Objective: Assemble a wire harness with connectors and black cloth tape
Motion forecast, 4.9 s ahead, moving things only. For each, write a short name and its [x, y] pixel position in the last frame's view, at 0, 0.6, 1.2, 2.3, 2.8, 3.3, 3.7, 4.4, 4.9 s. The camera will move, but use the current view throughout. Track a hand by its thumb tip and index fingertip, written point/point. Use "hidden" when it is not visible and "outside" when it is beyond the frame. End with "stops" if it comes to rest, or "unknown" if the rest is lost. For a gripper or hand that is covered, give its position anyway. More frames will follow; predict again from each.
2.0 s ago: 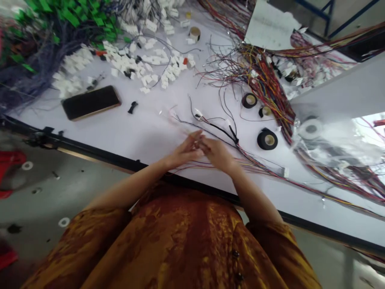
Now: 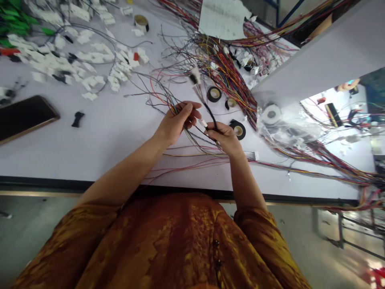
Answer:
multicoloured wire harness with black-taped branches: [218, 148] [220, 148] [221, 149] [221, 146] [213, 143] [204, 142] [200, 139] [196, 138] [193, 137]
left hand: [197, 101]/[200, 108] [178, 111]/[179, 121] [208, 123]/[206, 125] [156, 113]/[163, 118] [137, 106]/[140, 110] [128, 100]/[133, 100] [124, 94]/[130, 100] [105, 90]/[108, 97] [93, 85]/[98, 92]
right hand: [207, 132]/[204, 127] [215, 123]/[210, 123] [215, 130]/[209, 133] [215, 126]/[217, 134] [206, 126]/[210, 128] [163, 122]/[161, 127] [163, 115]/[162, 121] [148, 132]/[155, 130] [146, 125]/[156, 130]

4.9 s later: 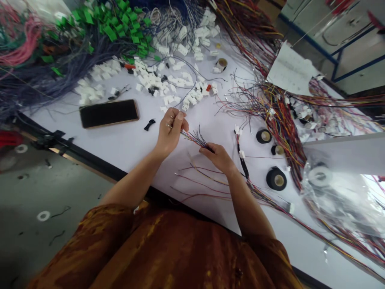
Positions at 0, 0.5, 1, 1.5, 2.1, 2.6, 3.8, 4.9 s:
multicoloured wire harness with black-taped branches: [247, 182] [250, 179] [250, 182] [257, 180] [252, 179] [255, 178] [252, 182] [248, 177]
left hand: [182, 111]/[184, 118] [184, 110]/[184, 117] [181, 109]/[183, 116] [188, 107]/[192, 119] [183, 107]/[187, 117] [188, 104]/[190, 114] [181, 107]/[182, 116] [182, 110]/[182, 114]
right hand: [200, 149]/[205, 155] [210, 140]/[210, 146] [238, 126]/[239, 126] [213, 146]/[213, 149] [228, 154]/[225, 153] [220, 150]/[217, 151] [241, 131]/[235, 139] [215, 153]/[213, 155]

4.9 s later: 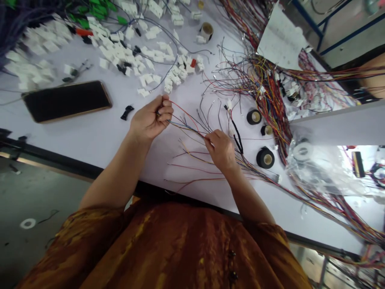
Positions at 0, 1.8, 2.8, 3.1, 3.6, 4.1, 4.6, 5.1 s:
multicoloured wire harness with black-taped branches: [242, 161] [243, 162] [241, 157] [241, 155] [241, 157] [243, 155] [239, 153] [239, 153]
small white plastic connector: hidden hidden hidden hidden [106, 43] [156, 101] stops
left hand: [164, 91]/[165, 96] [167, 90]/[167, 96] [150, 79]/[150, 74] [158, 75]/[160, 72] [110, 46]/[107, 47] [158, 95]/[156, 100] [160, 99]/[161, 103] [156, 98]/[159, 98]

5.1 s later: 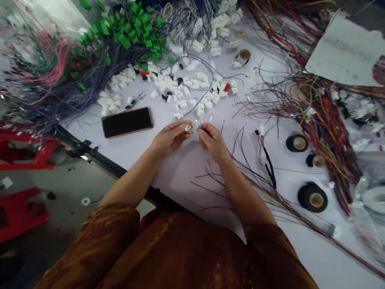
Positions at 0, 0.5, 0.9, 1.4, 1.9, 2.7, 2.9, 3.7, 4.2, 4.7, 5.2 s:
left hand: [187, 123]/[190, 124] [190, 126]/[190, 127] [192, 124]/[190, 127] [190, 127]/[191, 129] [190, 128]/[191, 129] [192, 127]/[192, 128] [192, 128]/[193, 127] [192, 131]/[191, 131] [189, 125]/[189, 128] [191, 130]/[190, 133] [193, 128]/[191, 130]

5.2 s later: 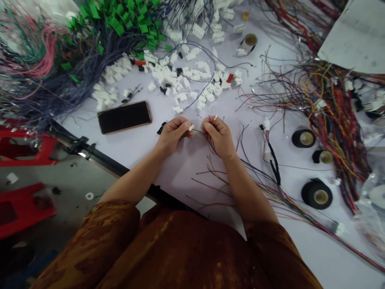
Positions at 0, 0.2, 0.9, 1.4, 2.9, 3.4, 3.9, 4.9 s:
right hand: [202, 125]/[203, 129] [202, 125]/[204, 129] [203, 129]/[198, 124] [200, 133]/[199, 130] [196, 130]/[198, 135] [198, 129]/[200, 135] [201, 126]/[204, 136] [196, 130]/[198, 137]

